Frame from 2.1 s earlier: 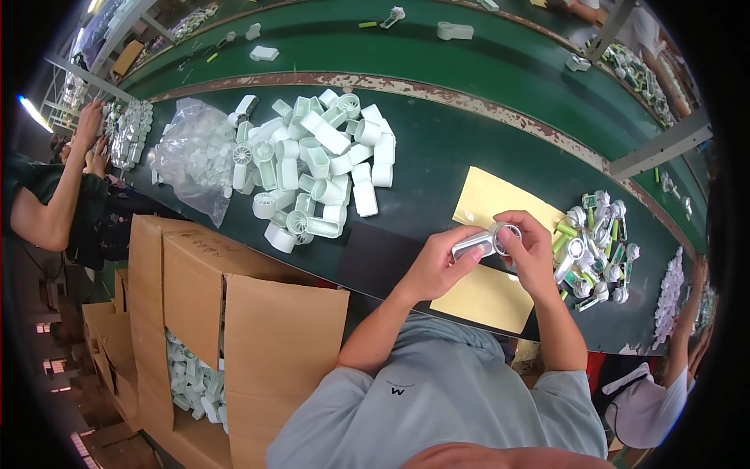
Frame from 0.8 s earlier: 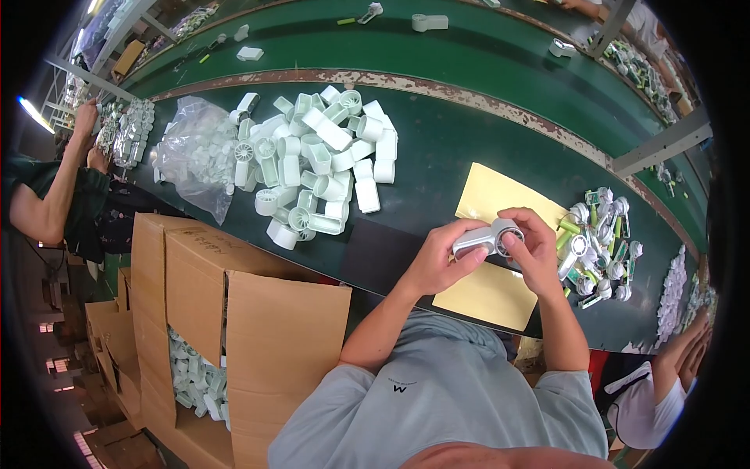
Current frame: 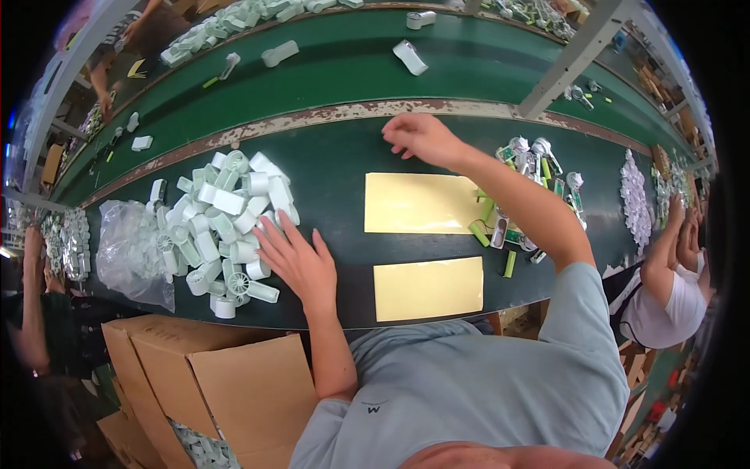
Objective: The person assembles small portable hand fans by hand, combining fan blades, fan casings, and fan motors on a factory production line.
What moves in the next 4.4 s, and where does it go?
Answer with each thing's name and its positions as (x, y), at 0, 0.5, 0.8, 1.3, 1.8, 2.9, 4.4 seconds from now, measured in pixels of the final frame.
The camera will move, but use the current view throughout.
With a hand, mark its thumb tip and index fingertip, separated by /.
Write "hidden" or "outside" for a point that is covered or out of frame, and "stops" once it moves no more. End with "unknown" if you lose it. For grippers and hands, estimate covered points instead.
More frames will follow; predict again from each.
assembled mint hand fan: (409, 57) (397, 55) (395, 56) (356, 75) (377, 68) (376, 59) hidden
mint plastic fan casing: (282, 202) (302, 206) (305, 206) (305, 206) (303, 206) (355, 249) (409, 254)
left hand: (308, 232)/(276, 213) (326, 232)/(308, 212) (329, 232)/(313, 212) (328, 233)/(308, 211) (329, 231)/(312, 205) (331, 234)/(348, 216) (413, 266)/(403, 212)
right hand: (388, 131)/(386, 132) (388, 70)/(415, 62) (394, 71)/(412, 63) (383, 84)/(370, 67) (376, 84)/(393, 54) (499, 77)/(508, 74) (426, 243)/(425, 215)

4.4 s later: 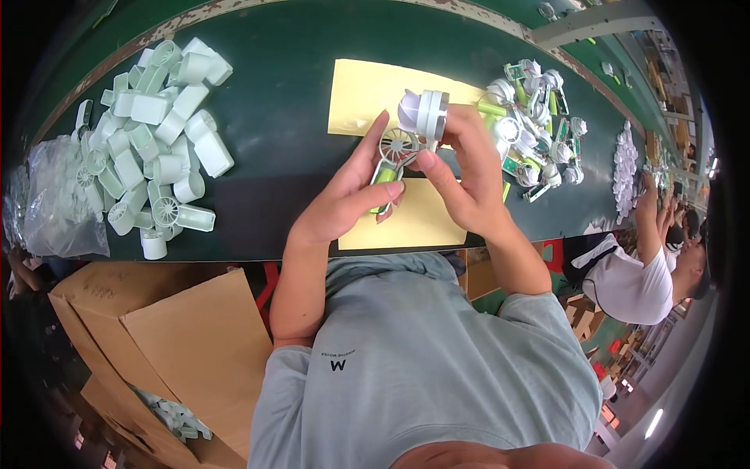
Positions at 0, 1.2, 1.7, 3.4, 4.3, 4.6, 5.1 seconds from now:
mint plastic fan casing: (391, 166) (399, 181) (310, 117) (338, 129) (364, 160) (362, 160) (375, 168)
silver fan motor assembly with green battery: (425, 118) (407, 125) (267, 122) (296, 117) (346, 115) (346, 115) (372, 132)
small black foam pad: hidden hidden (345, 194) (383, 225) (359, 168) (356, 163) (365, 169)
left hand: (395, 183)/(387, 113) (389, 182)/(404, 152) (307, 124)/(318, 103) (333, 136)/(335, 106) (349, 162)/(373, 140) (355, 165)/(376, 140) (355, 177)/(378, 149)
right hand: (421, 157)/(424, 120) (423, 133)/(429, 94) (343, 212)/(348, 188) (394, 225)/(391, 213) (380, 167)/(376, 157) (377, 165)/(371, 155) (429, 123)/(387, 90)

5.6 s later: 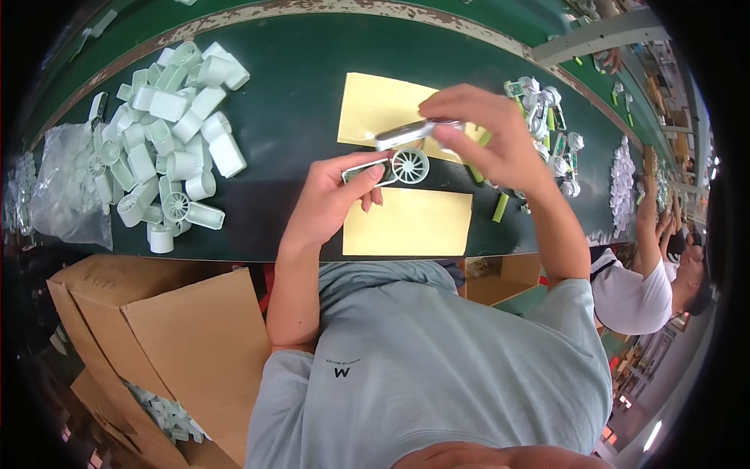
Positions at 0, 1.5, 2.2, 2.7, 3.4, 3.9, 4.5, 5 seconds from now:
mint plastic fan casing: (388, 170) (394, 181) (390, 178) (389, 178) (407, 179) (411, 183) (413, 184) (415, 175)
silver fan motor assembly with green battery: (420, 130) (399, 158) (396, 160) (396, 161) (414, 188) (418, 197) (424, 192) (428, 188)
left hand: (378, 173)/(391, 158) (408, 187)/(394, 157) (401, 183)/(389, 154) (401, 185)/(391, 158) (412, 206)/(406, 164) (424, 204)/(410, 162) (424, 204)/(410, 162) (416, 202)/(411, 161)
right hand: (440, 137)/(427, 117) (419, 169)/(414, 146) (418, 176)/(414, 149) (417, 179)/(415, 155) (429, 140)/(411, 156) (453, 140)/(422, 156) unknown

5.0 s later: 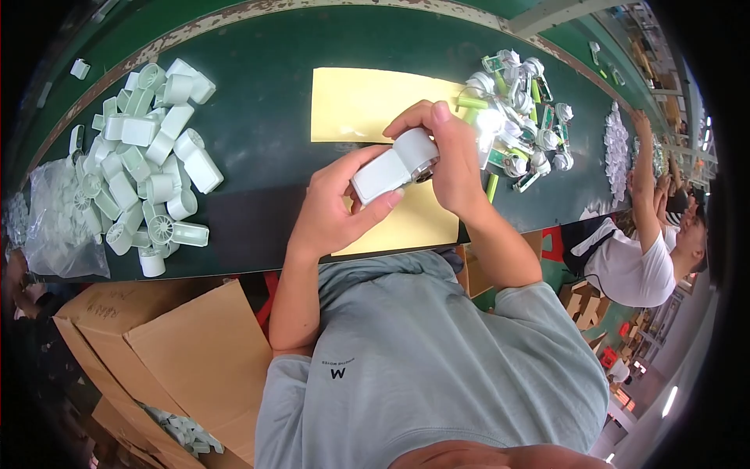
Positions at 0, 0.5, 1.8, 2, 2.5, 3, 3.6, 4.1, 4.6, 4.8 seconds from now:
mint plastic fan casing: (394, 166) (380, 171) (379, 160) (377, 159) (410, 8) outside outside outside hidden hidden
silver fan motor assembly with green battery: (408, 179) (388, 178) (390, 168) (390, 166) (410, 5) hidden hidden hidden hidden hidden
mint plastic fan casing: (199, 162) (199, 162) (199, 162) (199, 162) (199, 162) (216, 133) (257, 141) (345, 142) stops
silver fan motor assembly with green battery: hidden hidden hidden outside outside outside outside (379, 144) (386, 180) (397, 170)
left hand: (398, 194)/(389, 152) (375, 190)/(377, 162) (379, 183)/(373, 148) (380, 181)/(372, 146) (294, 141)/(259, 115) (248, 145)/(220, 117) (311, 140)/(282, 120) (291, 131)/(355, 114) (334, 134)/(342, 111) (339, 139)/(342, 115)
right hand: (448, 106)/(394, 135) (428, 119)/(384, 138) (414, 113)/(377, 125) (399, 113)/(373, 122) outside/(424, 10) outside (359, 11)/(358, 0) (374, 140)/(392, 95) (402, 173)/(417, 144) (409, 171)/(428, 140)

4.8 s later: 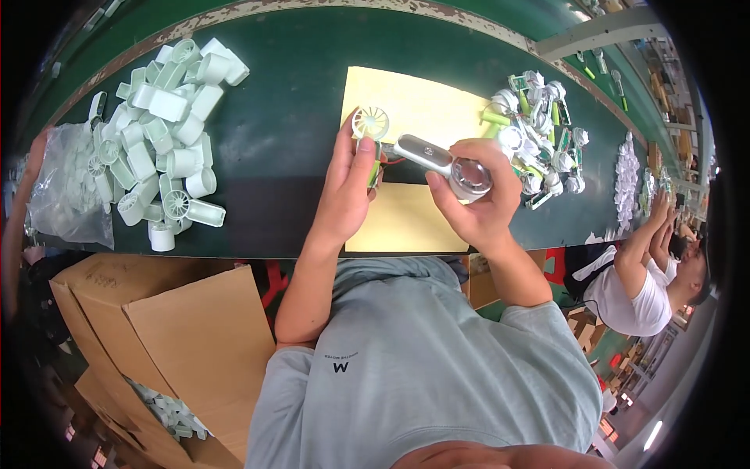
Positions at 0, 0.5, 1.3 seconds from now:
mint plastic fan casing: (369, 143) (379, 141) (397, 160)
silver fan motor assembly with green battery: (443, 164) (449, 160) (431, 141)
left hand: (366, 138)/(370, 115) (366, 139)/(368, 110) (390, 172)/(399, 136)
right hand: (431, 175)/(453, 147) (433, 171)/(452, 142) (431, 143)/(451, 100)

